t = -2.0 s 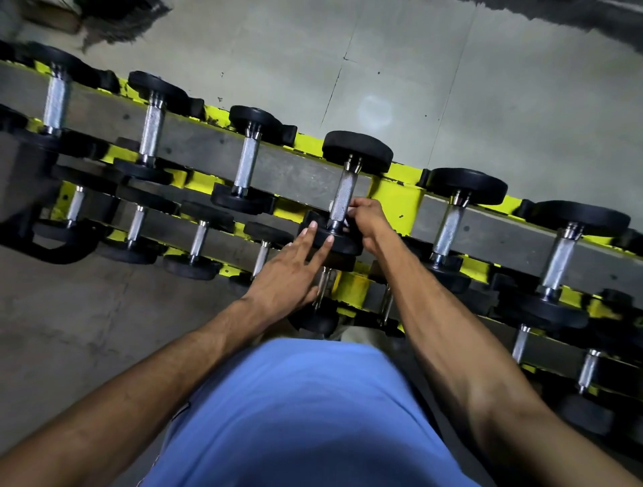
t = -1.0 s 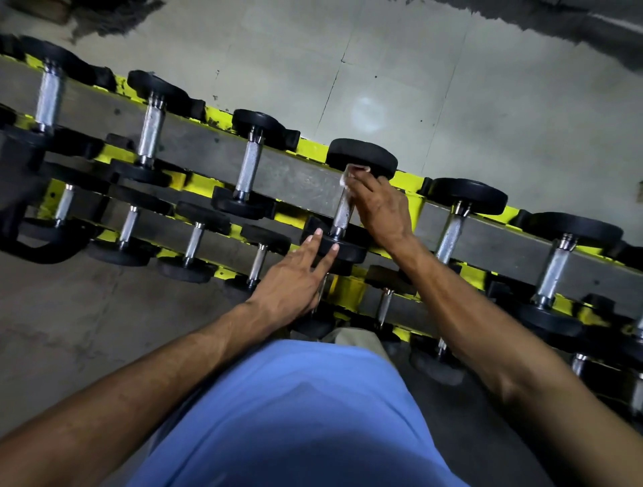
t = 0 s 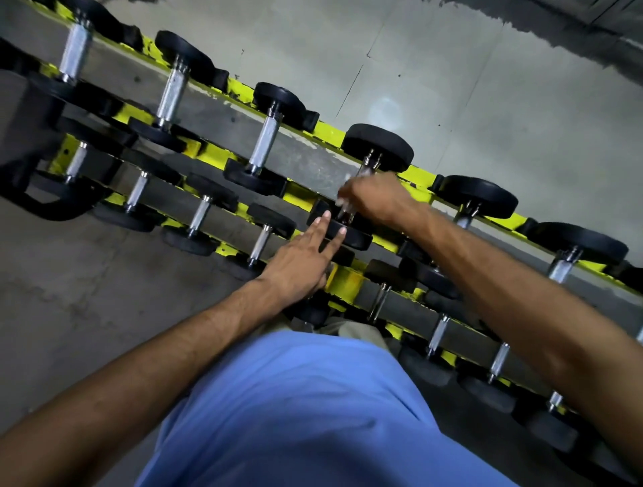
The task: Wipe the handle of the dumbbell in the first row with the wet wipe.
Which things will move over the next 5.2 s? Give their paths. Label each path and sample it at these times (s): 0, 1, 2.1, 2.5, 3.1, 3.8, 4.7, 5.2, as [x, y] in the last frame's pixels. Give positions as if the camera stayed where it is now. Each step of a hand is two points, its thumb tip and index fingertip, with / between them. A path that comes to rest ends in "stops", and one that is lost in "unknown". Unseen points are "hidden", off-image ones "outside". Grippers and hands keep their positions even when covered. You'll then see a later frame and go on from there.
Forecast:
small white wet wipe: [345, 193] [355, 219] [372, 180] hidden hidden hidden [353, 173] [372, 175]
right hand: [352, 193]/[346, 194] [353, 227]/[354, 225] [373, 181]/[372, 183] [362, 192]/[353, 178] [343, 197]/[348, 197] [339, 214]/[335, 213] [376, 177]/[363, 168] [376, 176]/[373, 180]

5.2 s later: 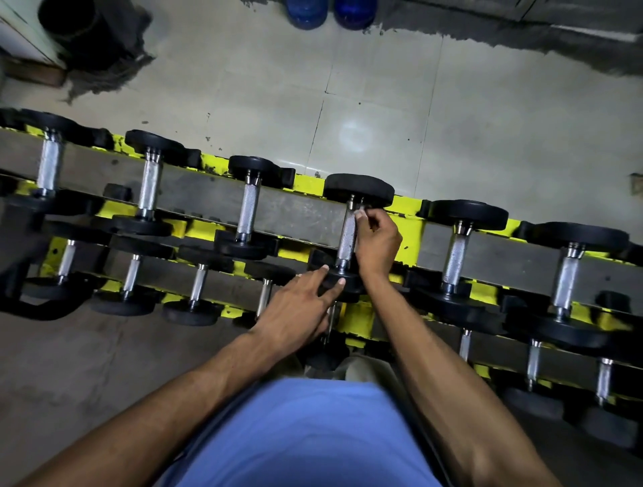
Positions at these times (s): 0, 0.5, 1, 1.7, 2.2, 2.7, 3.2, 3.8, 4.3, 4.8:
small white wet wipe: [360, 214] [338, 224] [335, 236] [331, 252] [349, 260] [341, 210] [345, 220] [337, 238] [343, 249] [349, 259]
right hand: [363, 214]/[362, 219] [351, 233]/[342, 224] [337, 249]/[337, 248] [330, 251]/[332, 248] [356, 266]/[359, 263] [363, 214]/[348, 209] [362, 217]/[358, 211] [346, 239]/[341, 234] [335, 264]/[336, 260] [353, 263]/[355, 258]

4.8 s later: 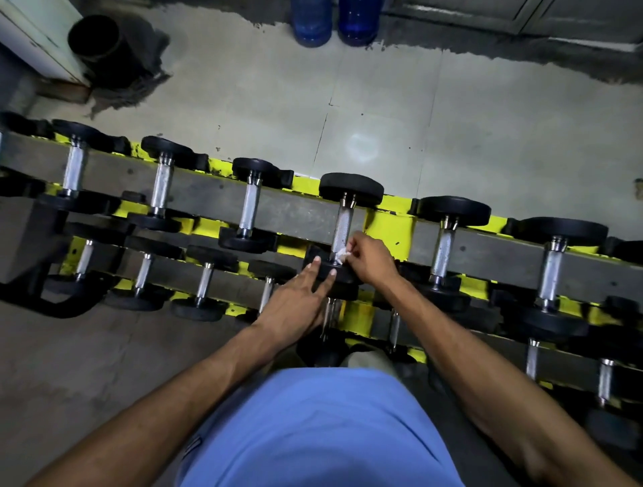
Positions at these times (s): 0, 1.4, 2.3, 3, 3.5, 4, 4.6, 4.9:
small white wet wipe: [343, 255] [338, 219] hidden [342, 253] [349, 250] [354, 219] [345, 249] [343, 220]
right hand: [346, 258]/[348, 254] [341, 224]/[342, 220] [335, 233]/[334, 232] [349, 260]/[348, 256] [348, 255]/[348, 248] [349, 222]/[352, 217] [343, 254]/[344, 250] [346, 229]/[344, 227]

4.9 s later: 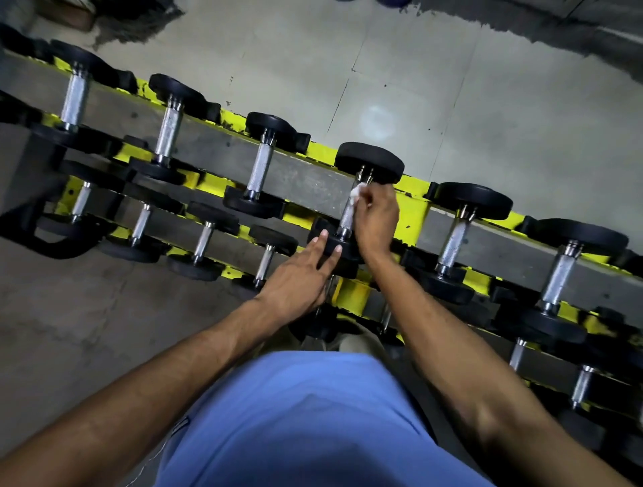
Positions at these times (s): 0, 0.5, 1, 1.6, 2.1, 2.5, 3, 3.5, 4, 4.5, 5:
small white wet wipe: [358, 192] [342, 217] hidden hidden [360, 217] [351, 188] [349, 206] [347, 228] [429, 251] [439, 257] [449, 263]
left hand: [320, 281]/[335, 240] [325, 280]/[338, 237] [322, 283]/[337, 241] [318, 280]/[337, 239] [314, 281]/[337, 238] [311, 279]/[339, 239] [307, 278]/[336, 239] [324, 279]/[344, 247] [398, 301]/[423, 266] [437, 323]/[457, 283] [438, 329]/[461, 285]
right hand: [359, 201]/[358, 199] [349, 211]/[345, 208] [348, 206]/[352, 208] [341, 223]/[335, 226] [359, 227]/[351, 220] [369, 188]/[362, 177] [359, 196]/[356, 185] [349, 227]/[346, 227] [435, 255]/[432, 253] [446, 268]/[438, 265] [449, 267]/[458, 265]

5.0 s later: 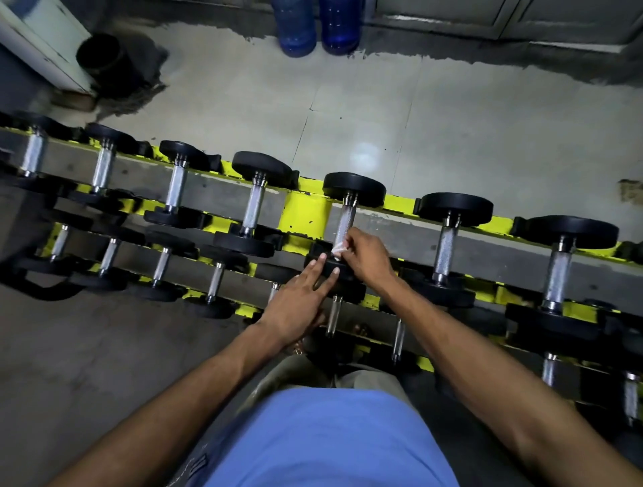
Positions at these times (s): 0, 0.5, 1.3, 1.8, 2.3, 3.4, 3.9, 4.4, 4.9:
small white wet wipe: [340, 248] [337, 219] [337, 207] [340, 210] hidden [339, 208] [343, 212] [340, 212] [338, 222]
right hand: [341, 252]/[347, 248] [357, 221]/[348, 217] [360, 209]/[347, 199] [352, 220]/[344, 208] [329, 246]/[333, 249] [360, 203]/[348, 199] [348, 221]/[347, 214] [347, 218]/[337, 213] [331, 250]/[337, 253]

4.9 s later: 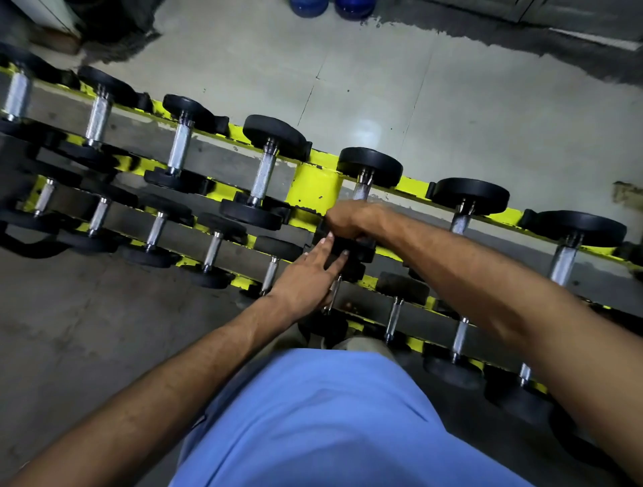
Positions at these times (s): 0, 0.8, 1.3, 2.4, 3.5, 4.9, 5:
small white wet wipe: [351, 201] [346, 217] [353, 190] hidden hidden [371, 200] [371, 200]
left hand: [328, 282]/[345, 243] [326, 288]/[344, 248] [322, 289]/[345, 246] [308, 284]/[340, 249] [329, 279]/[342, 250] [331, 265]/[349, 232] [328, 264]/[348, 232]
right hand: [342, 229]/[348, 232] [354, 224]/[355, 218] [371, 188]/[362, 184] [373, 190]/[365, 191] [340, 224]/[349, 225] [369, 198]/[372, 189] [370, 198]/[371, 191]

